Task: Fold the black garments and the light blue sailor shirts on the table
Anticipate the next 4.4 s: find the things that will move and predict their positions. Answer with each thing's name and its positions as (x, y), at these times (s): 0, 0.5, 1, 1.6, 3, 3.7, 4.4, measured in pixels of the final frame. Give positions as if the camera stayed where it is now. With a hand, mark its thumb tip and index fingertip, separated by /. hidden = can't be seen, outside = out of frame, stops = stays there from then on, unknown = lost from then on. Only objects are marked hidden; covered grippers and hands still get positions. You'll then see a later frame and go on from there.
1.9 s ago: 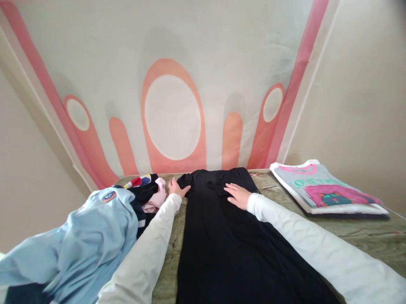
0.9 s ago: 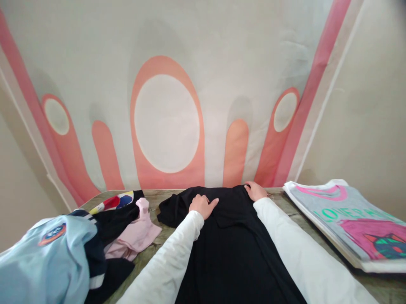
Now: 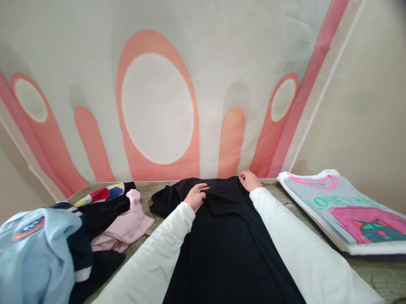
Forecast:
left hand: (205, 197)/(208, 186) (206, 193)/(211, 187) (200, 193)/(206, 188) (212, 198)/(217, 195) (205, 195)/(203, 195) (221, 203)/(225, 196) (224, 217)/(223, 198)
right hand: (241, 178)/(239, 178) (219, 220)/(216, 210) (231, 196)/(231, 196) (244, 186)/(240, 183) (236, 175)/(233, 176) (247, 180)/(243, 174) (233, 197)/(231, 188)

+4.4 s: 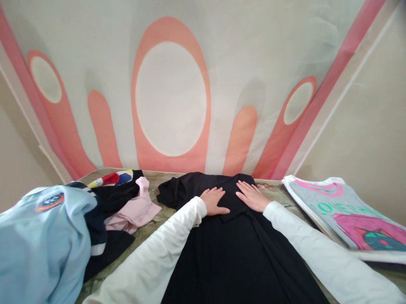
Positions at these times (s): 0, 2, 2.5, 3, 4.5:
black T-shirt: (227, 235) outside (268, 287) outside (280, 298)

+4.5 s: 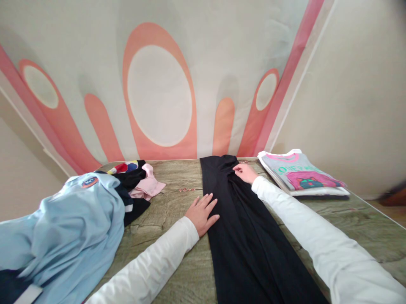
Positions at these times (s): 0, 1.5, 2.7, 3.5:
black T-shirt: (244, 220) (232, 222) (232, 222) (229, 220)
left hand: (219, 217)/(219, 201) (205, 276)/(210, 253) (184, 293)/(200, 272) (186, 282)/(191, 275)
right hand: (236, 172)/(233, 170) (230, 199)/(226, 188) (251, 235)/(244, 215) (233, 279)/(229, 268)

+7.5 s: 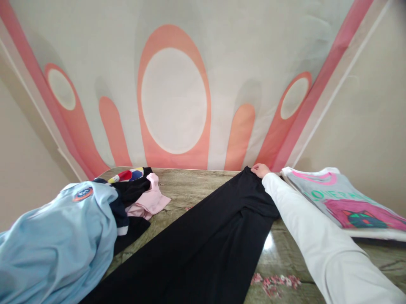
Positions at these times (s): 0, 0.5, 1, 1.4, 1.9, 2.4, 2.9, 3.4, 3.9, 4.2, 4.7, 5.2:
black T-shirt: (206, 241) (205, 236) (210, 239) (211, 243) (227, 248) (253, 248) (249, 239) (245, 242) (241, 233) (238, 221) (239, 217) (236, 217)
right hand: (253, 170)/(254, 169) (266, 184)/(265, 182) (263, 177)/(262, 171) (263, 225)/(257, 211) (269, 221)/(268, 214) (275, 209)/(273, 200) (263, 224)/(259, 204) unknown

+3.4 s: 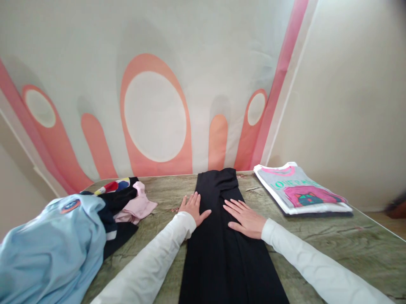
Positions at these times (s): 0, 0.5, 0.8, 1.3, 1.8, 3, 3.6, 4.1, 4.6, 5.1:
black T-shirt: (223, 232) (221, 226) (221, 217) (222, 214) (220, 215) (220, 217) (218, 217) stops
left hand: (210, 211)/(201, 196) (210, 192)/(210, 185) (215, 187)/(213, 180) (209, 179)/(208, 175) (200, 171)/(199, 173) (193, 178)/(192, 181) (189, 177)/(189, 179) (195, 181)/(193, 180) (205, 183)/(203, 182) (209, 189)/(209, 190)

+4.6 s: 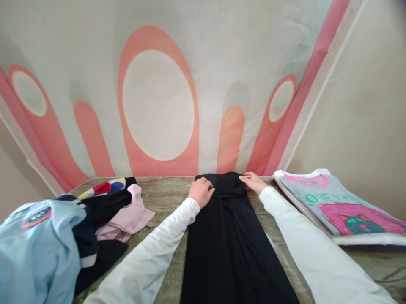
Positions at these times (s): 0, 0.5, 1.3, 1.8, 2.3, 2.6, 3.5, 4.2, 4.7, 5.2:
left hand: (214, 189)/(212, 188) (220, 198)/(219, 199) (228, 204)/(223, 191) (220, 203)/(219, 202) (225, 201)/(224, 200) (207, 191)/(207, 188) (199, 178)/(197, 179) (194, 179)/(193, 179) (199, 184)/(195, 190) (195, 188)/(194, 193)
right hand: (240, 176)/(242, 175) (241, 194)/(241, 183) (243, 185)/(240, 176) (244, 199)/(243, 200) (239, 181)/(237, 180) (238, 175)/(238, 177) (238, 180)/(236, 177) stops

